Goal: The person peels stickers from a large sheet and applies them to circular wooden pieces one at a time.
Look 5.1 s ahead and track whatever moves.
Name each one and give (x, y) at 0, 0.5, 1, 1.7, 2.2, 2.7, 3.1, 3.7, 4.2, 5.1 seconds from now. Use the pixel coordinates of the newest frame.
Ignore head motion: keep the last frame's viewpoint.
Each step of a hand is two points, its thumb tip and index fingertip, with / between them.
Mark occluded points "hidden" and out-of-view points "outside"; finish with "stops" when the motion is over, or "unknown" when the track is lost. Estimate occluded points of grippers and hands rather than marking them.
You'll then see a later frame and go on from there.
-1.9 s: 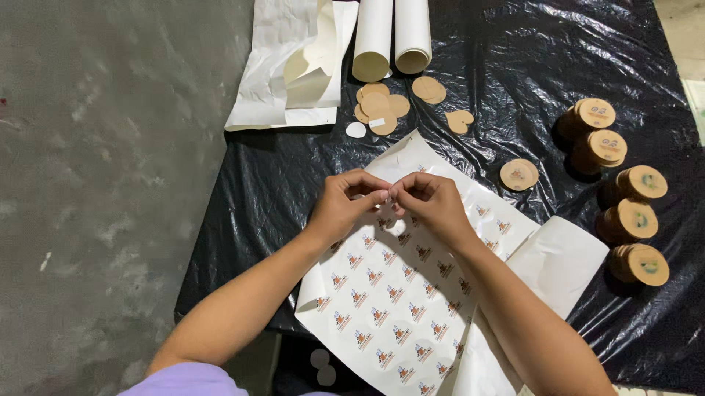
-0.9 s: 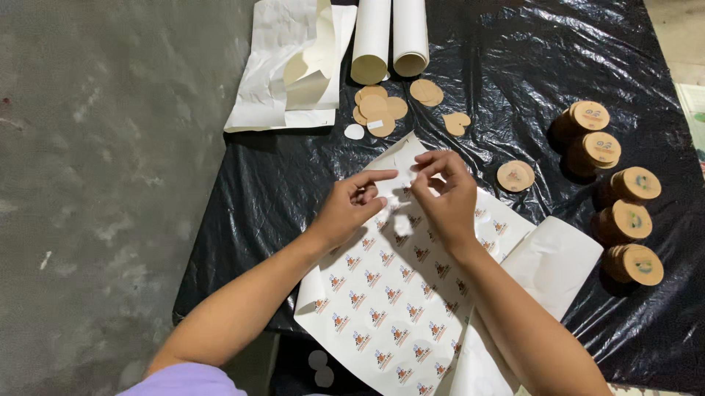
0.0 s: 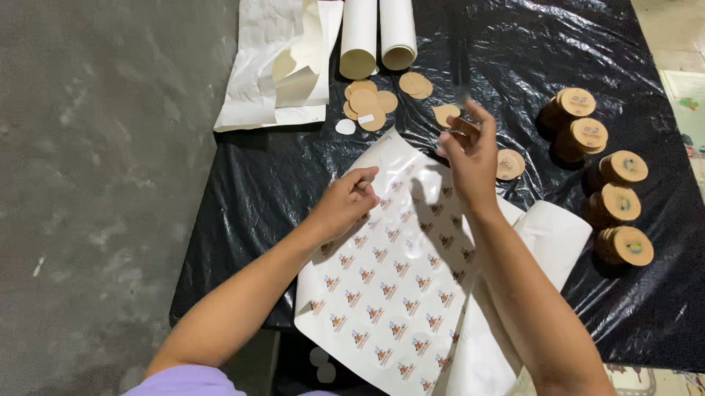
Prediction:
thin round wooden piece: (372, 119) (370, 119) (379, 152) (366, 162) stops
clear round logo sticker: (463, 95) (419, 110) (379, 125) (367, 162) stops
left hand: (374, 201)/(376, 175) (364, 199)/(350, 175) (367, 188)/(350, 167) (360, 170)/(370, 180) (363, 170)/(371, 182) stops
right hand: (440, 138)/(464, 108) (375, 136)/(369, 90) (386, 156)/(392, 124) (378, 163)/(381, 161) (378, 161)/(379, 160) (373, 160)/(374, 158) (373, 159)/(374, 158) (372, 161)/(373, 159) (375, 161)/(375, 161) (374, 170)/(398, 157)

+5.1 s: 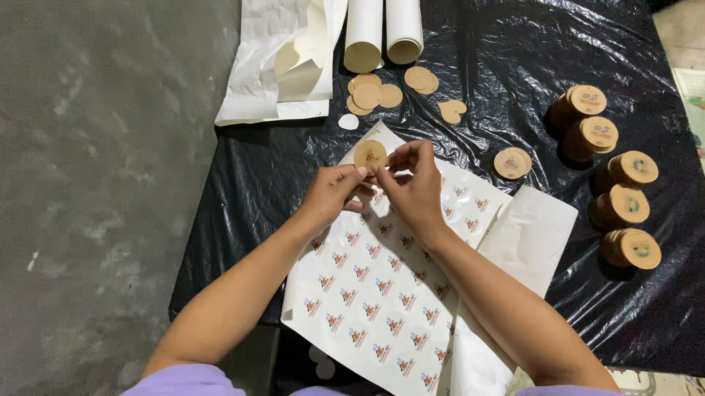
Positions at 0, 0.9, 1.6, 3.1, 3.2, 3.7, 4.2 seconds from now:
large white sheet of logo stickers: (391, 264) (391, 264) (391, 264) (393, 256) (393, 258) (405, 255) (413, 259)
thin round wooden piece: (370, 156) (376, 160) (407, 150) (525, 162) stops
clear round logo sticker: (371, 156) (377, 160) (407, 150) (525, 162) stops
left hand: (367, 169)/(376, 179) (369, 168)/(379, 179) (366, 172)/(378, 176) (349, 175)/(346, 171) (343, 193)/(342, 181) (333, 206)/(334, 188) (333, 219)/(325, 201)
right hand: (375, 166)/(400, 153) (367, 170)/(375, 159) (417, 149)/(412, 127) (346, 232)/(336, 206) (356, 226)/(344, 200) (346, 223)/(351, 224) (334, 228)/(342, 240)

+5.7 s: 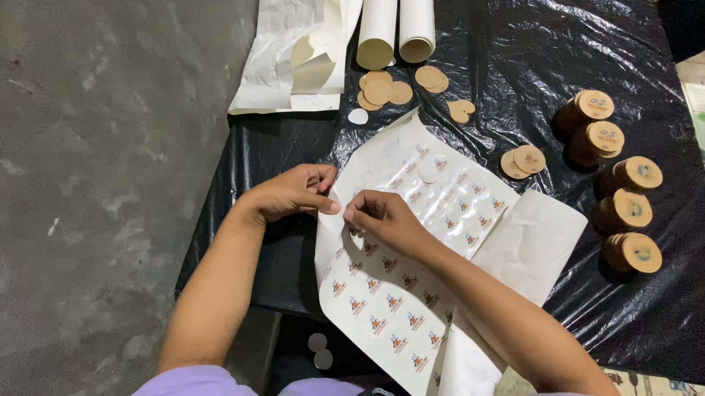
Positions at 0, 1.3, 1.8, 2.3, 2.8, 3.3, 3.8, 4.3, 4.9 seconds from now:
left hand: (337, 209)/(321, 188) (338, 211)/(319, 191) (338, 210)/(319, 189) (344, 206)/(326, 188) (344, 206)/(325, 188) (345, 206)/(324, 189) (342, 205)/(327, 186) (330, 215)/(329, 207) (325, 218)/(313, 191)
right hand: (347, 216)/(346, 221) (348, 215)/(346, 220) (348, 218)/(345, 219) (348, 215)/(346, 214) (348, 216)/(346, 214) (348, 216)/(350, 216) (348, 216)/(347, 215) (347, 207)/(355, 189) (338, 220)/(331, 212)

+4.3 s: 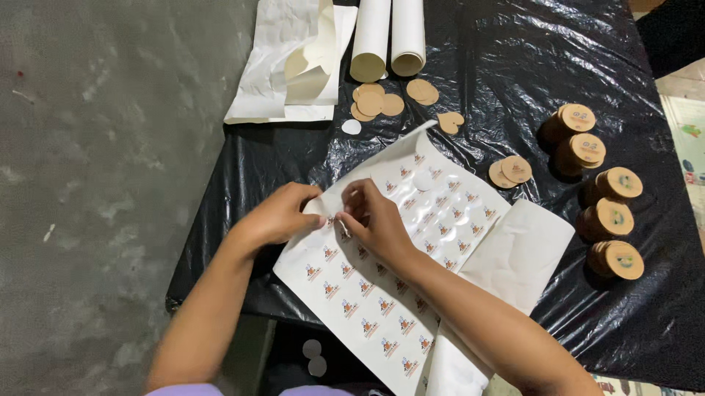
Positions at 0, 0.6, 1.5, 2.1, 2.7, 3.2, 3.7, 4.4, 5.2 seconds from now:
left hand: (322, 223)/(321, 215) (318, 226)/(306, 199) (316, 230)/(307, 203) (318, 239)/(294, 201) (321, 238)/(299, 202) (316, 232)/(298, 202) (318, 231)/(297, 204) stops
right hand: (339, 215)/(346, 198) (330, 228)/(324, 220) (325, 236)/(329, 233) (325, 240)/(330, 239) (327, 236)/(330, 232) (327, 233)/(331, 230) (323, 234)/(332, 234) (326, 231)/(330, 228) (329, 232)/(333, 229)

